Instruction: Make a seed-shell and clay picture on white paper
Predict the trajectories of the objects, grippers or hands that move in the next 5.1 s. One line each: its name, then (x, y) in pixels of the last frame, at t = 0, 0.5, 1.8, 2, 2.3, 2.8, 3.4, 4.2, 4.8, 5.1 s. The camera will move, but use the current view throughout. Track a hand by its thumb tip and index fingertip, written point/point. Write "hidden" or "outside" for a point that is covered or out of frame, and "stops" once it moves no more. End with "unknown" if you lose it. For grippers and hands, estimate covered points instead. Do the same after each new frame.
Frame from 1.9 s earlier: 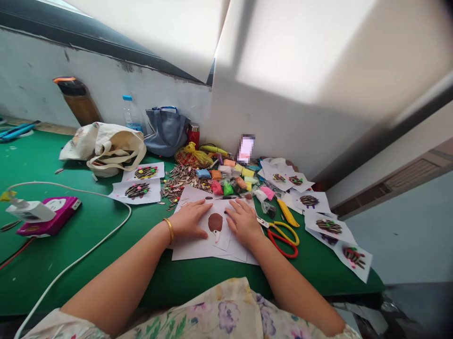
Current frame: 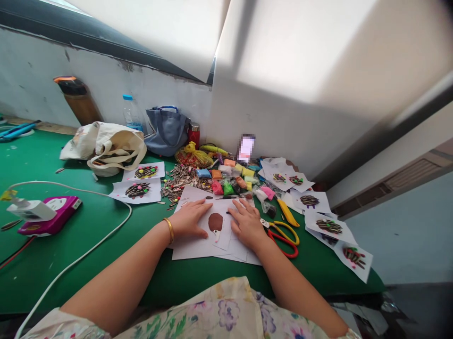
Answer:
small dark clay roll: hidden (231, 217) hidden hidden (232, 210) (230, 210) (230, 211) (215, 211) stops
left hand: (207, 239)/(213, 205) (207, 238)/(213, 206) (207, 238)/(213, 205) (207, 238)/(213, 205) (207, 238)/(213, 205) (207, 238)/(214, 205) (217, 220)/(219, 207) (213, 211)/(215, 210) (210, 211)/(213, 212) (209, 211)/(212, 211)
right hand: (234, 221)/(228, 212) (235, 220)/(230, 217) (233, 218)/(228, 210) (232, 218)/(228, 212) (237, 212)/(234, 204) (233, 213)/(231, 212) (230, 214)/(228, 212) (241, 209)/(237, 208) (246, 209)/(242, 208) (246, 199)/(245, 201)

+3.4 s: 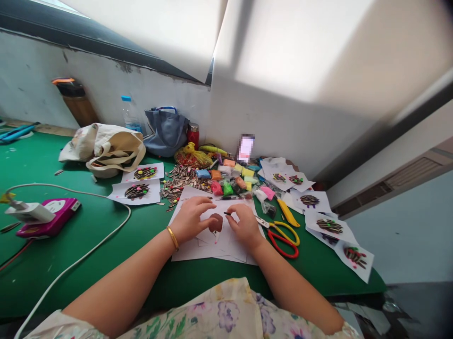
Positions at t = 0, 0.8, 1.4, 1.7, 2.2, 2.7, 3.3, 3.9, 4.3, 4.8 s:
pink clay sculpting tool: hidden hidden hidden hidden hidden (238, 191) (232, 209) (222, 210) stops
small dark clay roll: (229, 212) (214, 212) (212, 212) (211, 212) (211, 208) (219, 207) stops
left hand: (216, 221)/(218, 208) (212, 212)/(214, 210) (209, 212)/(212, 212) (208, 212)/(211, 212) (208, 209)/(212, 209) (216, 208)/(218, 208) stops
right hand: (229, 214)/(227, 212) (240, 209)/(237, 208) (245, 209)/(242, 208) (245, 200)/(244, 201) (245, 197)/(243, 198) (242, 196)/(239, 195) (230, 212)/(230, 211) (228, 216)/(221, 214) (227, 216)/(222, 216) (224, 215)/(222, 217)

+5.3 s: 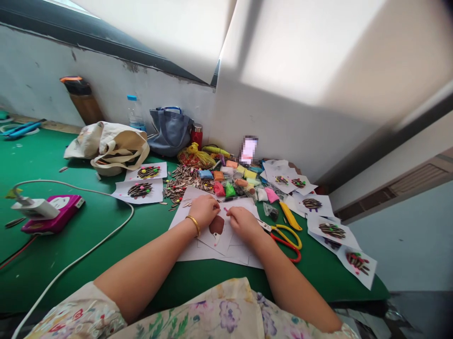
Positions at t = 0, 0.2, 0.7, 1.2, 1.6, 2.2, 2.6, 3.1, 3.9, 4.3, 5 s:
pink clay sculpting tool: (228, 212) (241, 205) (243, 214) (241, 212) (240, 210) stops
small dark clay roll: (225, 209) (227, 209) (227, 209) (227, 206) (226, 212) (226, 220) stops
right hand: (232, 216)/(227, 215) (243, 210)/(239, 207) (247, 210)/(239, 202) (227, 206)/(230, 206) (227, 204)/(229, 206) (229, 221)/(226, 222) (227, 223)/(226, 224) (230, 223)/(226, 224) (232, 229)/(226, 219) (233, 228)/(227, 212) (229, 225)/(223, 222)

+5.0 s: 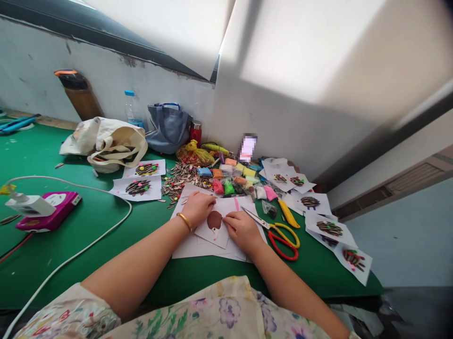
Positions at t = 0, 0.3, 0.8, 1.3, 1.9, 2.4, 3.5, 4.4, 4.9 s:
left hand: (212, 204)/(215, 206) (211, 204)/(214, 206) (212, 204)/(215, 206) (212, 204)/(215, 206) (212, 204)/(215, 206) (212, 204)/(215, 206) (224, 206)/(222, 211) (215, 204)/(215, 206) (215, 204)/(216, 206)

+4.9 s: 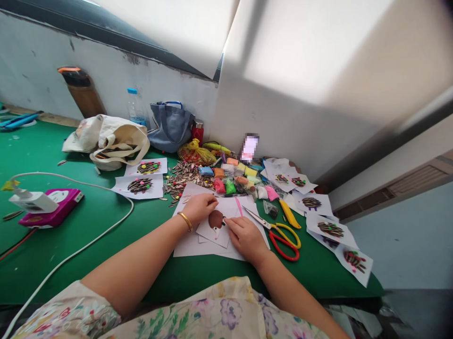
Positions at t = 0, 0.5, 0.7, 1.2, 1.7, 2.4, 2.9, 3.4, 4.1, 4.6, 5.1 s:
pink clay sculpting tool: (239, 206) (239, 206) (239, 206) (239, 206) (237, 199) (238, 205) (241, 210) (240, 216) (242, 220) (242, 219) (238, 222)
left hand: (217, 203)/(217, 205) (217, 203)/(217, 205) (217, 203)/(217, 205) (217, 207)/(217, 211) (215, 217)/(217, 219) (222, 231)/(224, 212) (221, 240)/(228, 212) (210, 234)/(222, 207) (208, 232)/(218, 211) (210, 227)/(215, 226) (221, 239)/(227, 225)
right hand: (230, 230)/(222, 220) (232, 230)/(224, 225) (230, 235)/(224, 226) (232, 232)/(227, 223) (244, 206)/(241, 204) (241, 208)/(239, 209) (241, 215)/(238, 212) (235, 218)/(232, 213) (235, 218)/(231, 212) (234, 218)/(230, 212) (234, 223)/(229, 219)

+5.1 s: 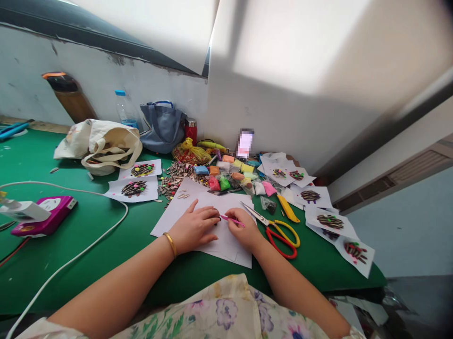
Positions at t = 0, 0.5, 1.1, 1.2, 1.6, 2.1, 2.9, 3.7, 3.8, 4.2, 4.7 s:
right hand: (230, 221)/(225, 218) (230, 223)/(224, 222) (232, 223)/(225, 221) (232, 222)/(225, 222) (231, 222)/(225, 222) (232, 223)/(228, 222) (230, 226)/(226, 226) (227, 226)/(222, 226) (227, 226)/(223, 226) stops

